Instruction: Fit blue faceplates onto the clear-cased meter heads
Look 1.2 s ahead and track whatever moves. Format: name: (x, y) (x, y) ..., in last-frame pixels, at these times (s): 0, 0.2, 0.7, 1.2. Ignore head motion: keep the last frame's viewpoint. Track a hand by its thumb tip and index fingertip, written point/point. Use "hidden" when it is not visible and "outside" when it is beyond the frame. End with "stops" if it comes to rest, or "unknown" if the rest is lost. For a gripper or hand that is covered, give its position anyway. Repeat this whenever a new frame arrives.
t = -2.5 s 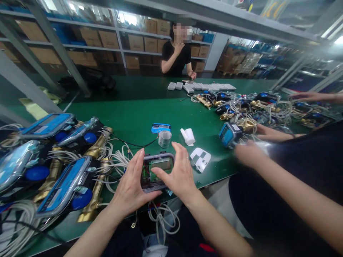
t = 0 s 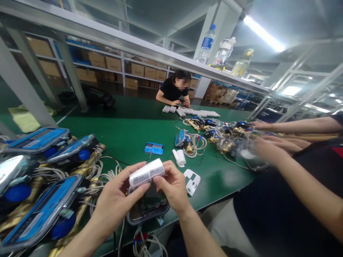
roll of silver labels: (147, 174) (147, 177) (148, 182) (149, 178)
right hand: (154, 177)/(158, 176) (157, 175)/(158, 162) (156, 173)/(155, 167) (162, 174)/(174, 150)

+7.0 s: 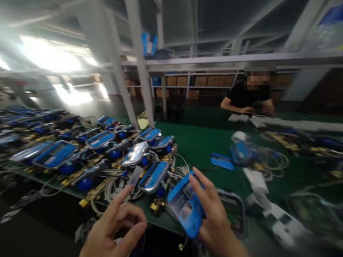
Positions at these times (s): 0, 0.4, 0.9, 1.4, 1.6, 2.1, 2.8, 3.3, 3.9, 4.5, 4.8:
blue faceplate: (185, 205) (198, 192) (208, 197) (237, 195) (227, 195) (220, 195) (220, 196) (220, 197) (219, 197) (216, 195) (225, 199)
small silver barcode label: (136, 176) (173, 164) (182, 162) (201, 184) (203, 187) (207, 195) (207, 196) (208, 198) (206, 197) (204, 194) (208, 195)
left hand: (150, 211)/(140, 183) (186, 194)/(171, 170) (193, 191)/(178, 165) (195, 192)/(195, 187) (195, 191)/(201, 195) (191, 192)/(201, 198) (192, 193)/(203, 198) (201, 200)/(204, 203) (201, 199)/(200, 206) (198, 195)/(197, 202) (201, 197)/(201, 200)
right hand: (192, 204)/(193, 178) (207, 209)/(216, 174) (231, 201)/(228, 196) (262, 198)/(266, 201) (253, 197)/(255, 201) (244, 197)/(244, 200) (243, 198)/(244, 200) (242, 198)/(244, 202) (242, 199)/(244, 202) (237, 199)/(240, 203) (249, 211)/(251, 212)

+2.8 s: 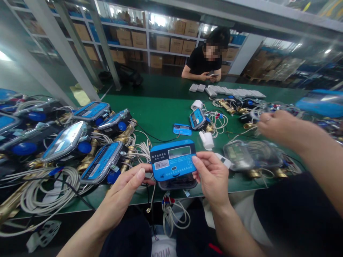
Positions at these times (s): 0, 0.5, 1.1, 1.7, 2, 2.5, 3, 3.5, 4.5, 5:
blue faceplate: (174, 160) (173, 161) (172, 162) (170, 161) (178, 162) (182, 165) (189, 161) (183, 162) (180, 163) (177, 162)
small silver barcode label: (161, 164) (161, 166) (160, 166) (158, 163) (162, 163) (167, 165) (162, 157) (171, 165) (168, 165) (167, 165)
left hand: (143, 167)/(158, 166) (153, 172)/(159, 171) (153, 170)/(155, 176) (150, 167)/(152, 172) (154, 168)/(156, 170) (162, 172)/(161, 171) (158, 163)/(160, 160) (154, 159)/(167, 167) (163, 170)/(162, 176) (162, 167)/(161, 172)
right hand: (193, 156)/(194, 157) (192, 156)/(194, 158) (192, 157)/(194, 158) (188, 158)/(191, 160) (197, 165)/(198, 166) (203, 164)/(203, 167) (210, 162)/(208, 163) (204, 160)/(203, 162) (199, 160)/(199, 162) (194, 160)/(195, 162)

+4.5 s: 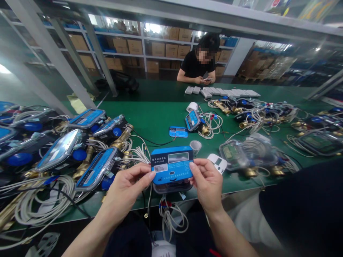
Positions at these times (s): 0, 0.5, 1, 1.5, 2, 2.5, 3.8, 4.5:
clear-cased meter with brass pipe and cable: (172, 186) (172, 186) (172, 186) (172, 186) (172, 186) (172, 176) (171, 177) (172, 179)
blue faceplate: (172, 165) (170, 165) (175, 166) (181, 174) (175, 179) (173, 178) (172, 177) (173, 180)
small silver barcode label: (161, 168) (160, 168) (162, 164) (168, 175) (165, 183) stops
left hand: (155, 173)/(155, 179) (154, 170)/(154, 176) (156, 172)/(158, 166) (160, 180)/(157, 183) (158, 189)/(156, 193) (156, 186)/(154, 191) (157, 184)/(153, 188) (162, 181)/(153, 159)
right hand: (190, 162)/(192, 163) (186, 161)/(188, 164) (196, 173)/(198, 170) (201, 176)/(201, 176) (195, 183)/(196, 189) (191, 181)/(191, 189) (192, 180)/(192, 188) (191, 182)/(196, 187)

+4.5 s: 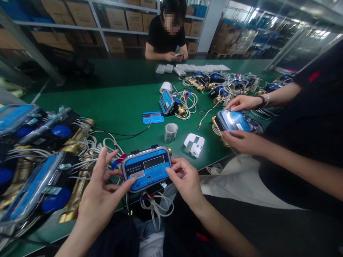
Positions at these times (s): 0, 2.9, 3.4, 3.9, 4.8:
clear-cased meter with brass pipe and cable: (147, 170) (48, 76) hidden hidden (44, 93)
blue faceplate: (147, 171) (43, 70) hidden hidden (43, 91)
clear-cased meter with brass pipe and cable: hidden hidden hidden outside (123, 179)
left hand: (134, 175)/(119, 154) (37, 64)/(12, 60) unknown

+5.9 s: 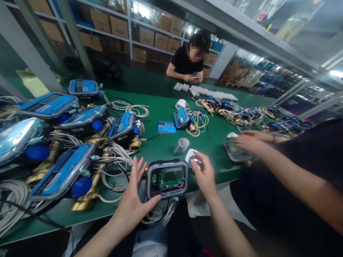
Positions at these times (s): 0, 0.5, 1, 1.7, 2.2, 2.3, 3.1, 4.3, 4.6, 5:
roll of silver labels: (182, 146) (193, 140) (191, 141) (172, 151) (167, 151) (169, 150) (169, 154) (173, 151) stops
small silver barcode label: hidden hidden hidden hidden hidden hidden hidden (197, 145) (174, 138) hidden
left hand: (159, 191)/(134, 158) (120, 179)/(119, 166) (112, 176)/(117, 169) (163, 160)/(163, 137) (170, 151)/(165, 143) (175, 159)/(167, 144) (177, 157)/(171, 145) (195, 145)/(189, 144) (175, 139)/(169, 145) unknown
right hand: (190, 160)/(190, 153) (195, 141)/(197, 145) (191, 146)/(196, 146) (180, 148)/(181, 157) (181, 155)/(183, 162) (184, 151)/(187, 164) (176, 150)/(175, 149) (203, 142)/(201, 146) (185, 131)/(181, 127) (163, 130)/(163, 126)

